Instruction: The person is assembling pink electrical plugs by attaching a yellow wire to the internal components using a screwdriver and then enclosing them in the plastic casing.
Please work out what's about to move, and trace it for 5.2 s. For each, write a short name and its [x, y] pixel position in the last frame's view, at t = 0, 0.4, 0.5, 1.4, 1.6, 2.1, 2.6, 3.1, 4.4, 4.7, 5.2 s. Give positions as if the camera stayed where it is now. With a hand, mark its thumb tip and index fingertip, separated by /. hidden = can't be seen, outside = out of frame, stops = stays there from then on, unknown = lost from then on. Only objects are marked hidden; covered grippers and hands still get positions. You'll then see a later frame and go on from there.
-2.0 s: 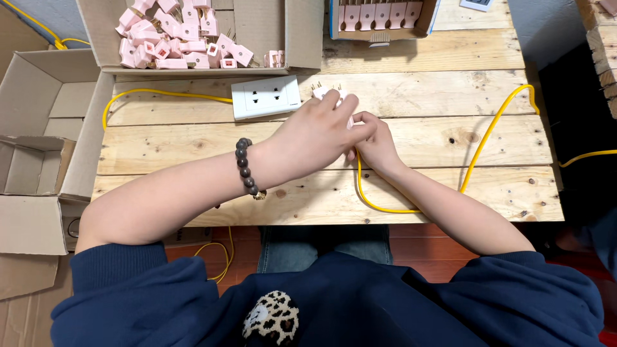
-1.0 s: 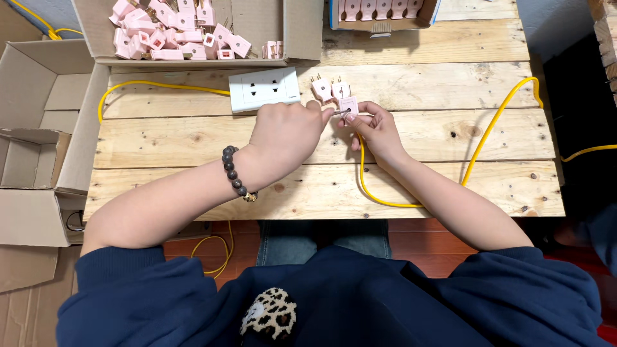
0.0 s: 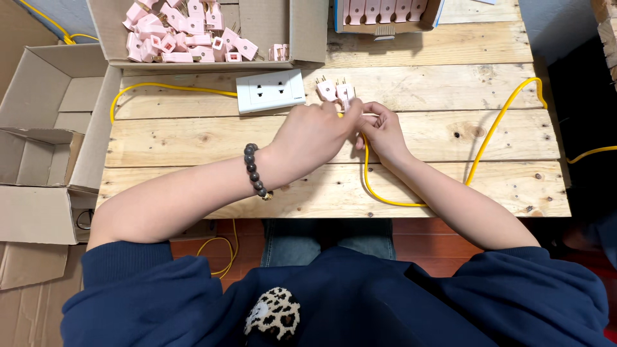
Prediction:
yellow and blue screwdriver: [340, 115] [338, 115] [337, 116] [331, 125] [332, 121] [326, 130] [327, 124] [319, 125] [322, 131] [326, 126] [324, 123]
pink plug body: [358, 108] [358, 109] [356, 107] [376, 96] [374, 98] [369, 101] [370, 103] [356, 108] [363, 102] [364, 105] [360, 106]
left hand: [348, 123]/[349, 108] [340, 118]/[344, 112] [346, 119]/[348, 115] [323, 119]/[337, 126] [326, 128]/[336, 118] [323, 135]/[332, 114] [321, 130]/[332, 124] [319, 128]/[323, 106] [315, 138]/[321, 130] [315, 137]/[324, 125] [319, 128]/[335, 122]
right hand: [354, 119]/[354, 114] [354, 122]/[353, 114] [354, 123]/[353, 113] [374, 106]/[378, 96] [375, 110]/[379, 102] [369, 109]/[373, 101] [370, 113]/[375, 103] [356, 118]/[360, 106] [362, 112]/[362, 102] [364, 114]/[366, 103] [360, 116]/[361, 106]

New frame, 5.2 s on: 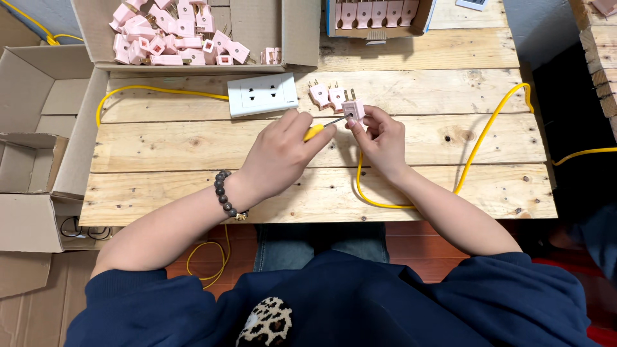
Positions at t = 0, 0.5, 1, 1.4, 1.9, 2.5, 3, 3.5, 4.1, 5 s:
yellow and blue screwdriver: [319, 127] [319, 131] [289, 152] [278, 149] stops
pink plug body: [354, 110] [354, 109] [359, 100] [357, 100] [355, 101] [344, 108] [334, 119] [304, 113] [272, 82] [282, 95]
yellow wire: [456, 191] [459, 190] [460, 188] [459, 187] [460, 184] [459, 187] [458, 187] [450, 187] [420, 160] [422, 155]
white power socket: [262, 94] [262, 94] [262, 94] [262, 94] [266, 92] [282, 107] [273, 109] [273, 109] [276, 116] [278, 112]
left hand: [315, 132]/[330, 126] [311, 129]/[335, 113] [284, 154]/[285, 146] [271, 123]/[268, 100] [261, 115]/[258, 91] [280, 131]/[279, 99] [337, 135]/[348, 120] [319, 121]/[319, 109] [283, 85]/[278, 72] [288, 103]/[286, 89]
right hand: [354, 120]/[355, 110] [354, 119]/[354, 108] [358, 109]/[357, 101] [355, 110]/[354, 103] [353, 111]/[351, 104] [344, 119]/[342, 110] [335, 145]/[346, 96] [330, 154]/[336, 107] [289, 141]/[294, 109] [281, 129]/[290, 94]

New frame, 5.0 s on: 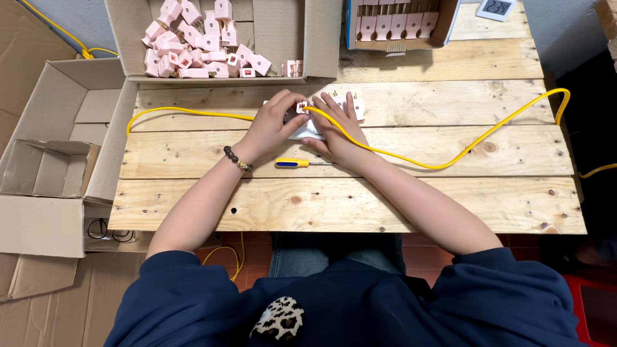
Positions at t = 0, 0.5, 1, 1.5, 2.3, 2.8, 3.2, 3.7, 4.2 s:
pink plug body: [302, 107] [302, 108] [297, 113] [289, 110] [277, 105] [273, 101] [277, 103] [314, 136] [390, 103]
yellow wire: [442, 167] [443, 165] [439, 162] [425, 139] [427, 147] [423, 142] [423, 157] [447, 183] [505, 193]
white power socket: [297, 123] [299, 123] [296, 123] [293, 121] [296, 118] [291, 115] [280, 99] stops
left hand: [307, 115]/[306, 101] [309, 114]/[304, 106] [302, 110]/[318, 86] [272, 99]/[288, 73] [283, 107]/[269, 102] [282, 101]/[265, 112] [286, 100]/[265, 116] [320, 144]/[301, 146] [320, 165]/[325, 141]
right hand: [300, 140]/[308, 105] [301, 140]/[305, 110] [299, 142]/[302, 111] [300, 143]/[305, 111] [307, 142]/[290, 128] [302, 136]/[288, 123] [290, 123]/[280, 106] [315, 143]/[326, 141] [382, 107]/[372, 105]

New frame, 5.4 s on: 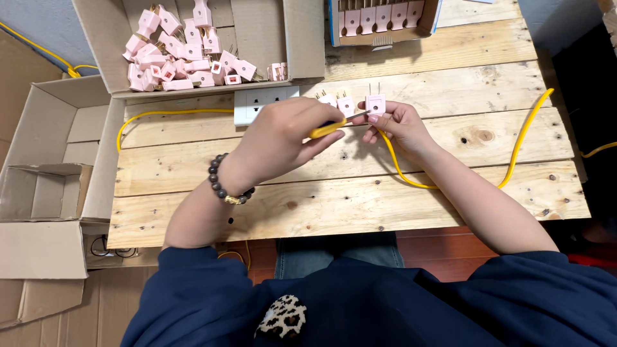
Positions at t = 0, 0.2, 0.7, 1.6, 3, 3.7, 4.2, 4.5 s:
yellow and blue screwdriver: [337, 125] [342, 129] [346, 111] [353, 108] [341, 109] [348, 107] [351, 106] [349, 102]
pink plug body: [375, 106] [374, 109] [377, 104] [391, 95] [383, 104] [391, 98] stops
left hand: [337, 134]/[338, 124] [343, 133]/[345, 124] [342, 113]/[337, 109] [350, 119]/[349, 107] [336, 102]/[333, 108] [340, 110]/[344, 102] [344, 112]/[352, 101] [343, 110]/[351, 95]
right hand: [368, 119]/[359, 107] [367, 122]/[358, 110] [367, 120]/[364, 112] [381, 106]/[379, 101] [375, 114]/[376, 107] [381, 108]/[379, 104] [381, 104]/[379, 102] [383, 102]/[380, 101]

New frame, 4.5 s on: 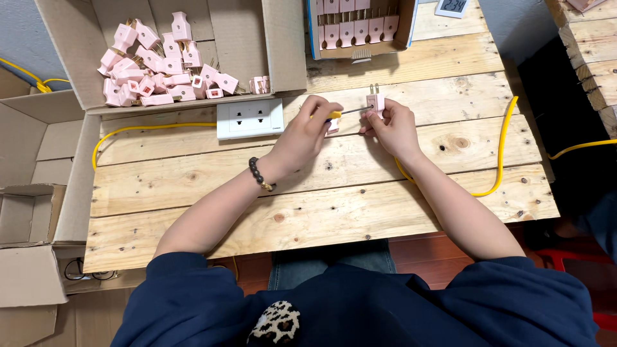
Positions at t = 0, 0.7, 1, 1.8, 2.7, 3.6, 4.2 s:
yellow and blue screwdriver: [336, 115] [330, 112] [335, 114] [337, 128] [330, 159] stops
pink plug body: [375, 104] [372, 105] [374, 102] [377, 102] [352, 126] [348, 129] [339, 141]
pink plug cover: hidden hidden hidden hidden [346, 126] [316, 154] [308, 160]
yellow wire: [485, 194] [483, 192] [483, 191] [488, 194] [476, 190] [473, 191] [468, 192]
brass plug pin: hidden hidden hidden hidden hidden [344, 118] [331, 127]
brass plug pin: hidden hidden hidden hidden hidden [351, 118] [340, 128]
left hand: [330, 121]/[338, 107] [330, 113]/[329, 108] [332, 115]/[331, 113] [339, 133]/[338, 128] [350, 144]/[348, 115] [318, 167]/[323, 138] [321, 134]/[326, 110]
right hand: [368, 112]/[365, 112] [367, 114]/[365, 113] [369, 113]/[367, 109] [377, 102]/[371, 102] [353, 124]/[345, 129] [357, 124]/[344, 130] [348, 134]/[332, 139]

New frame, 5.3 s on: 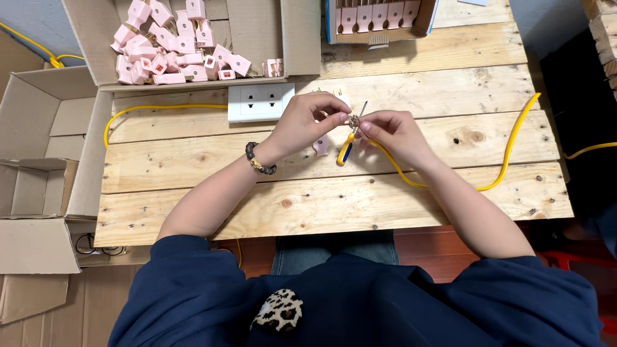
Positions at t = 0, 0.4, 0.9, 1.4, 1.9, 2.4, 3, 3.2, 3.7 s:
pink plug body: [364, 137] [376, 135] [376, 135] [376, 135] [375, 133] [375, 126] [362, 131] [361, 134] [361, 137]
yellow wire: [488, 187] [490, 186] [494, 187] [501, 177] [495, 175] stops
brass plug pin: [352, 120] [351, 124] [335, 94] [336, 141] [334, 143] [334, 143] [334, 143] [334, 143] hidden
brass plug pin: [356, 122] [354, 126] [339, 97] [337, 136] [337, 134] [339, 133] [354, 123] [360, 129] [359, 127]
left hand: [346, 115]/[351, 111] [345, 119]/[350, 117] [329, 96]/[334, 91] [332, 132]/[337, 134] [330, 131]/[336, 130] [332, 131]/[337, 130] [347, 120]/[354, 120] [353, 127]/[359, 127] [350, 126]/[350, 130]
right hand: [362, 125]/[355, 123] [362, 122]/[360, 119] [382, 99]/[379, 97] [415, 86]/[430, 51] [378, 120]/[382, 108] [370, 133]/[374, 114] [360, 141]/[355, 117] [358, 147]/[351, 119] [360, 136]/[351, 118]

